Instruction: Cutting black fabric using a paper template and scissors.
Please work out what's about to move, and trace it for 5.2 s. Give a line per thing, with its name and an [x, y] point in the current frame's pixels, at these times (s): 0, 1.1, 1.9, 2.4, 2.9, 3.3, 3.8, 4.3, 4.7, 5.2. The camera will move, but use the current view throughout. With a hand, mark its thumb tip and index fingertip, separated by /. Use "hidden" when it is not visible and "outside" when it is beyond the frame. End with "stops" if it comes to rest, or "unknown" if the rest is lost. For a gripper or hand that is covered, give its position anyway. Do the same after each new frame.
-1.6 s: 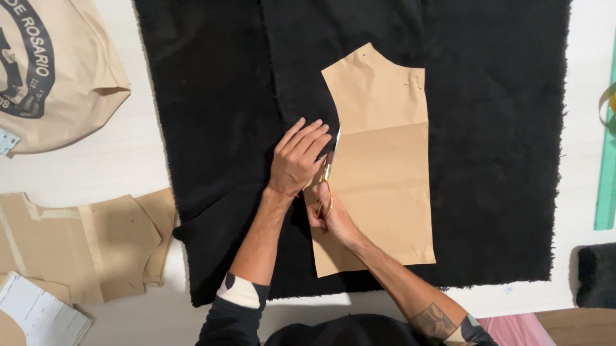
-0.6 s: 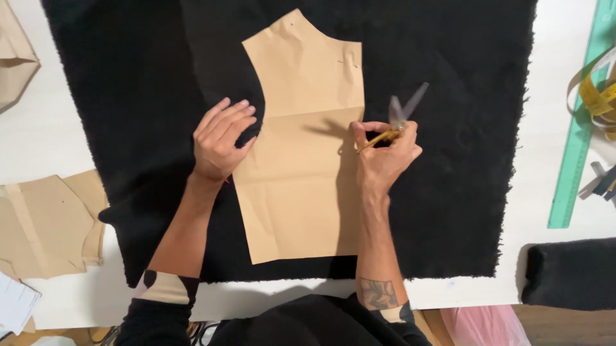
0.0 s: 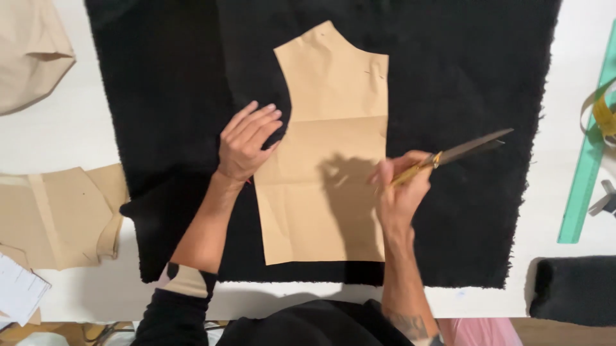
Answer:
gold-handled scissors: [435, 160] [298, 182] [442, 144] [447, 146] stops
left hand: [278, 131]/[277, 121] [269, 130]/[278, 122] [274, 128]/[279, 123] [273, 146]/[270, 140] [297, 94]/[277, 78] [301, 92]/[277, 71] stops
right hand: [379, 158]/[396, 159] [304, 192]/[291, 211] [415, 176]/[438, 166] [400, 116]/[407, 106] [374, 70]/[380, 62] [377, 66]/[383, 63] stops

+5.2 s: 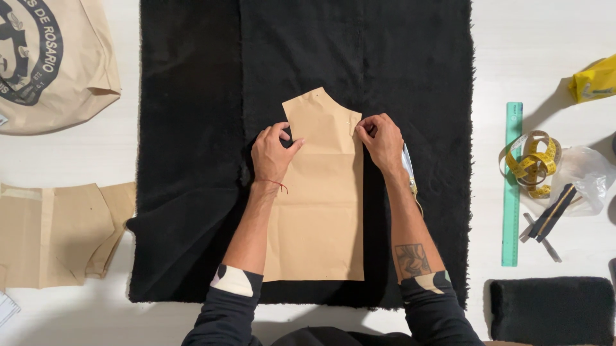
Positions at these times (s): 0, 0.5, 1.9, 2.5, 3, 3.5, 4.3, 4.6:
brown paper bodice template: [321, 187] [321, 187] [321, 187] [320, 196] [319, 206] [320, 201] stops
left hand: [303, 141]/[287, 126] [303, 141]/[288, 125] [293, 201]/[290, 191] [275, 215]/[265, 199] [261, 184]/[266, 173] [257, 160]/[269, 150] [313, 165]/[300, 139] [313, 164]/[301, 138]
right hand: [358, 127]/[362, 126] [358, 127]/[362, 126] [363, 193]/[388, 168] [361, 228]/[378, 206] [365, 233]/[357, 222] [350, 240]/[352, 221] [356, 130]/[364, 132] [359, 130]/[364, 130]

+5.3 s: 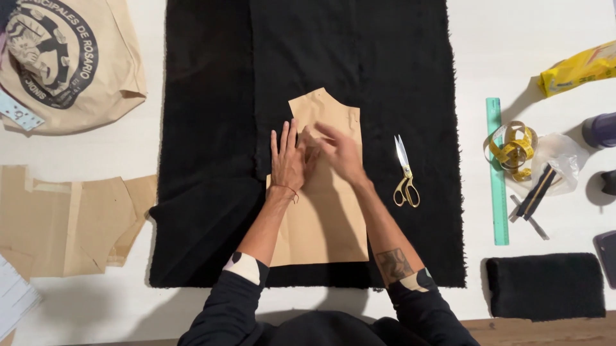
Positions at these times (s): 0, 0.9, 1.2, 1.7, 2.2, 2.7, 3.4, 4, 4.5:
brown paper bodice template: [321, 183] [321, 183] [321, 183] [321, 183] [321, 183] [321, 183] [321, 183] [340, 200] [341, 201]
silver straight pin: hidden hidden [356, 130] [366, 127] [367, 126] [387, 136] stops
silver straight pin: [320, 95] [320, 95] [320, 95] [320, 95] [320, 95] [320, 99] [355, 99] hidden hidden
left hand: [318, 149]/[305, 127] [300, 129]/[286, 106] [316, 152]/[305, 133] [314, 151]/[304, 133] [313, 149]/[302, 130] [313, 151]/[300, 130] [312, 157]/[299, 135] [305, 207]/[299, 188] [306, 201]/[301, 198]
right hand: [329, 135]/[331, 119] [345, 118]/[345, 108] [356, 130]/[360, 127] [373, 129]/[377, 126] [371, 122]/[370, 118] [329, 105]/[327, 101] [360, 101]/[362, 98] [377, 195]/[376, 193] [384, 192]/[386, 190]

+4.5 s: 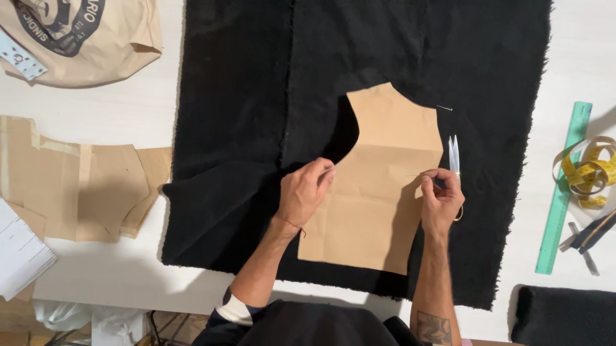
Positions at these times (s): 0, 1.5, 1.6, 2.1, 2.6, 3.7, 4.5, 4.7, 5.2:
brown paper bodice template: [375, 181] [360, 171] [360, 171] [360, 171] [361, 169] [353, 163] stops
left hand: [335, 174]/[330, 169] [381, 138]/[386, 107] [379, 138]/[386, 107] [378, 138]/[385, 107] [380, 140]/[385, 108] [384, 140]/[385, 104] [381, 140]/[384, 100] stops
right hand: [425, 175]/[428, 173] [387, 180]/[391, 176] [381, 186]/[387, 181] [380, 189]/[383, 186] [396, 181]/[402, 176] [393, 166]/[398, 159] [409, 117]/[417, 116] [406, 110]/[412, 109] [403, 116]/[408, 111]

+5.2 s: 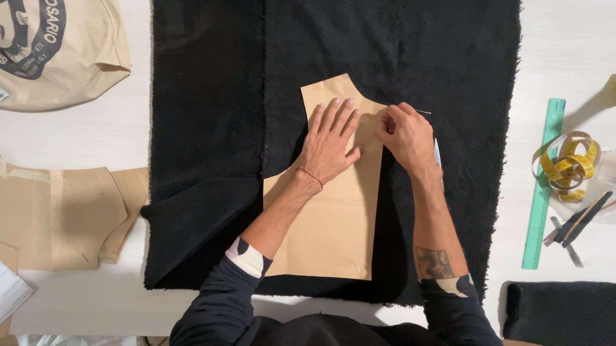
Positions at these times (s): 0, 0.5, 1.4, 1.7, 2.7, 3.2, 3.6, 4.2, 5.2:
silver straight pin: [424, 111] [424, 111] [424, 111] [424, 111] [424, 111] [424, 104] [387, 80] hidden [326, 98]
left hand: [360, 148]/[356, 108] [386, 97]/[395, 95] [367, 112]/[390, 110] [364, 109]/[389, 109] [370, 102]/[397, 106] [376, 144]/[379, 105] [374, 149]/[373, 114] [374, 148]/[374, 112] [247, 185]/[236, 174]
right hand: [380, 126]/[385, 120] [379, 120]/[384, 118] [382, 122]/[387, 121] [384, 121]/[388, 121] [399, 124]/[405, 119] [429, 111]/[433, 106] [393, 82]/[397, 76] [377, 54]/[375, 52] [330, 91]/[332, 93]

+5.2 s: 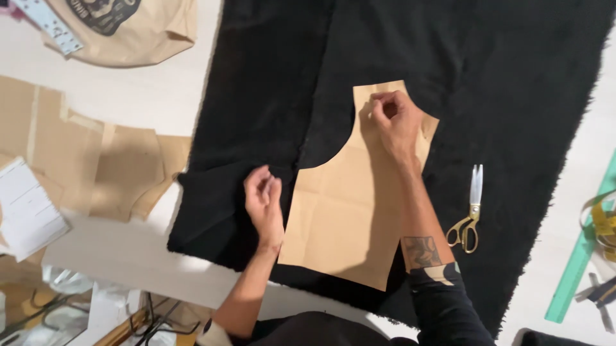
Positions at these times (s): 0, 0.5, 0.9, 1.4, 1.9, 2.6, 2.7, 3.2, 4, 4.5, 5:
silver straight pin: [372, 108] [366, 111] [367, 105] [362, 104] [362, 102] [365, 105] [366, 104] [365, 106] [363, 108] [359, 107] hidden
left hand: [279, 180]/[270, 167] [302, 193]/[300, 183] [290, 176]/[307, 167] [315, 144]/[326, 144] [349, 118]/[343, 106] [354, 100]/[336, 104] [354, 101]/[335, 104] [354, 102]/[339, 103] [344, 99]/[339, 100] [342, 101]/[339, 100] [325, 118]/[317, 108]
right hand: [377, 100]/[378, 103] [371, 101]/[372, 105] [371, 100]/[373, 102] [366, 102]/[367, 100] [365, 103]/[368, 102] [367, 105]/[371, 102] [367, 106]/[370, 102] [364, 109]/[368, 106] [364, 109]/[367, 102] [361, 106]/[366, 102] [354, 116]/[365, 96]

